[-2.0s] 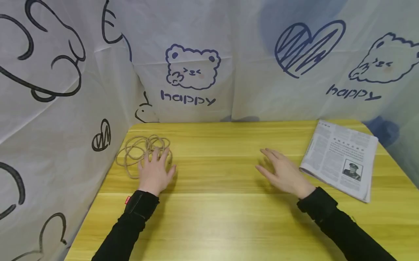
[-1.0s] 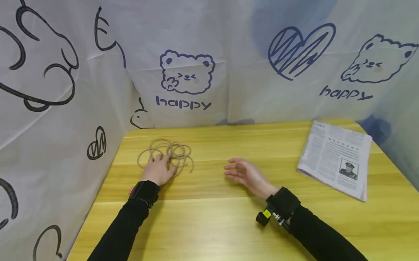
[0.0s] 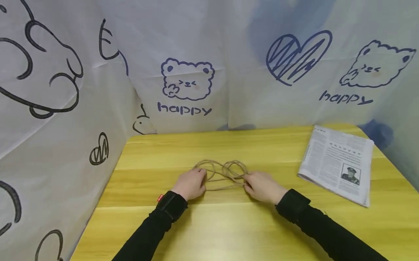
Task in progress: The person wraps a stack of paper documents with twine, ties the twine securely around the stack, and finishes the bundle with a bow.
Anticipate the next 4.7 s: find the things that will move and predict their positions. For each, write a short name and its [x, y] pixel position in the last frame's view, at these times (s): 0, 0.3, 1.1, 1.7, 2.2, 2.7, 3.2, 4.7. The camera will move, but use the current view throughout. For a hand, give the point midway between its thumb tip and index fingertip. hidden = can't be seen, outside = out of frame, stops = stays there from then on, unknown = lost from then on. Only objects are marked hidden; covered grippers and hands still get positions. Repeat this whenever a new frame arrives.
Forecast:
tan twine: [223, 173] [226, 180] [229, 149] [221, 155] [233, 162] [241, 162] [237, 155] [227, 153]
left hand: [203, 180] [186, 179] [140, 152] [123, 151] [162, 161] [230, 166] [198, 167] [192, 153]

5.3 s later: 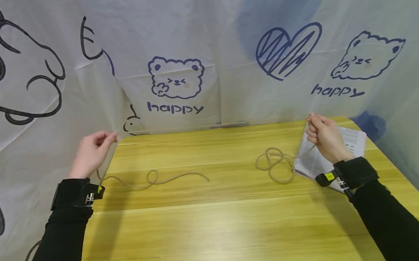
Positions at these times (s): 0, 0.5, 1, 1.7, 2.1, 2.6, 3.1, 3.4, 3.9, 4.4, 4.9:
tan twine: [216, 128] [217, 129] [220, 155] [221, 155] [221, 157] [224, 158] [226, 164] [223, 164] [218, 155] [218, 165] [217, 167]
left hand: [122, 139] [111, 128] [148, 141] [165, 190] [161, 193] [199, 157] [204, 164] [189, 166] [155, 170] [154, 167] [160, 170]
right hand: [304, 120] [305, 108] [275, 131] [268, 181] [280, 192] [250, 152] [250, 161] [258, 161] [277, 150] [275, 146] [270, 153]

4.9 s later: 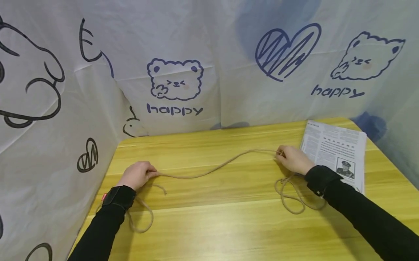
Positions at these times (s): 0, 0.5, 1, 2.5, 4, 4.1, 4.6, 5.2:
stack of folded newspapers: [333, 157] [333, 157] [333, 157] [333, 157] hidden hidden hidden [315, 141]
left hand: [160, 172] [150, 167] [154, 167] [198, 158] [204, 166] [204, 167] [204, 167] [207, 164]
right hand: [270, 155] [270, 158] [270, 158] [323, 149] unknown

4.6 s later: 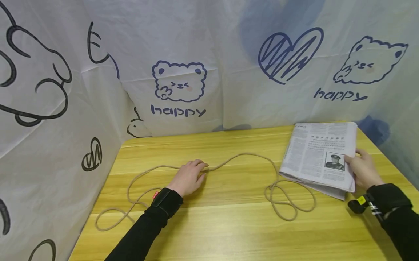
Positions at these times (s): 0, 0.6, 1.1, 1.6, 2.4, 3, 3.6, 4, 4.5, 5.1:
tan twine: [221, 165] [221, 165] [221, 165] [260, 157] [247, 167] [177, 171] [177, 171] [198, 170] [199, 173] [204, 175]
stack of folded newspapers: hidden [317, 144] [265, 152] [224, 154] [210, 160] [233, 161] [231, 168] [230, 171] [231, 172] [236, 176]
left hand: [206, 168] [210, 165] [227, 153] [208, 152] [196, 156] [213, 155] [202, 160] [197, 169] [199, 173] [203, 171]

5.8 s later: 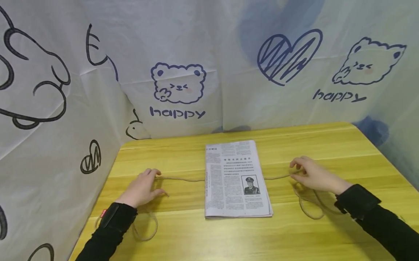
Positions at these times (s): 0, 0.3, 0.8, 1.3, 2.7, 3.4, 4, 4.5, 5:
tan twine: [203, 181] [202, 180] [203, 180] [203, 179] [263, 170] [232, 165] [234, 171] [233, 177] [228, 181]
left hand: [166, 180] [150, 194] [141, 202] [146, 195] [226, 163] [198, 162] [207, 170] [209, 174] [171, 157]
right hand: [284, 171] [302, 177] [310, 181] [311, 184] [298, 174] [237, 163] [262, 156] [261, 159] [292, 141]

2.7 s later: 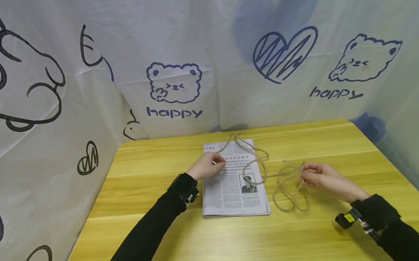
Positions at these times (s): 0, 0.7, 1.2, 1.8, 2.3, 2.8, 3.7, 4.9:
tan twine: [261, 168] [229, 164] [231, 169] [231, 176] [226, 180] [223, 181] [229, 185] [228, 173]
left hand: [223, 162] [195, 161] [205, 169] [207, 173] [168, 157] [129, 165] [204, 177] [187, 168]
right hand: [295, 172] [233, 162] [259, 155] [259, 158] [289, 139] [326, 144] [246, 150] [270, 181]

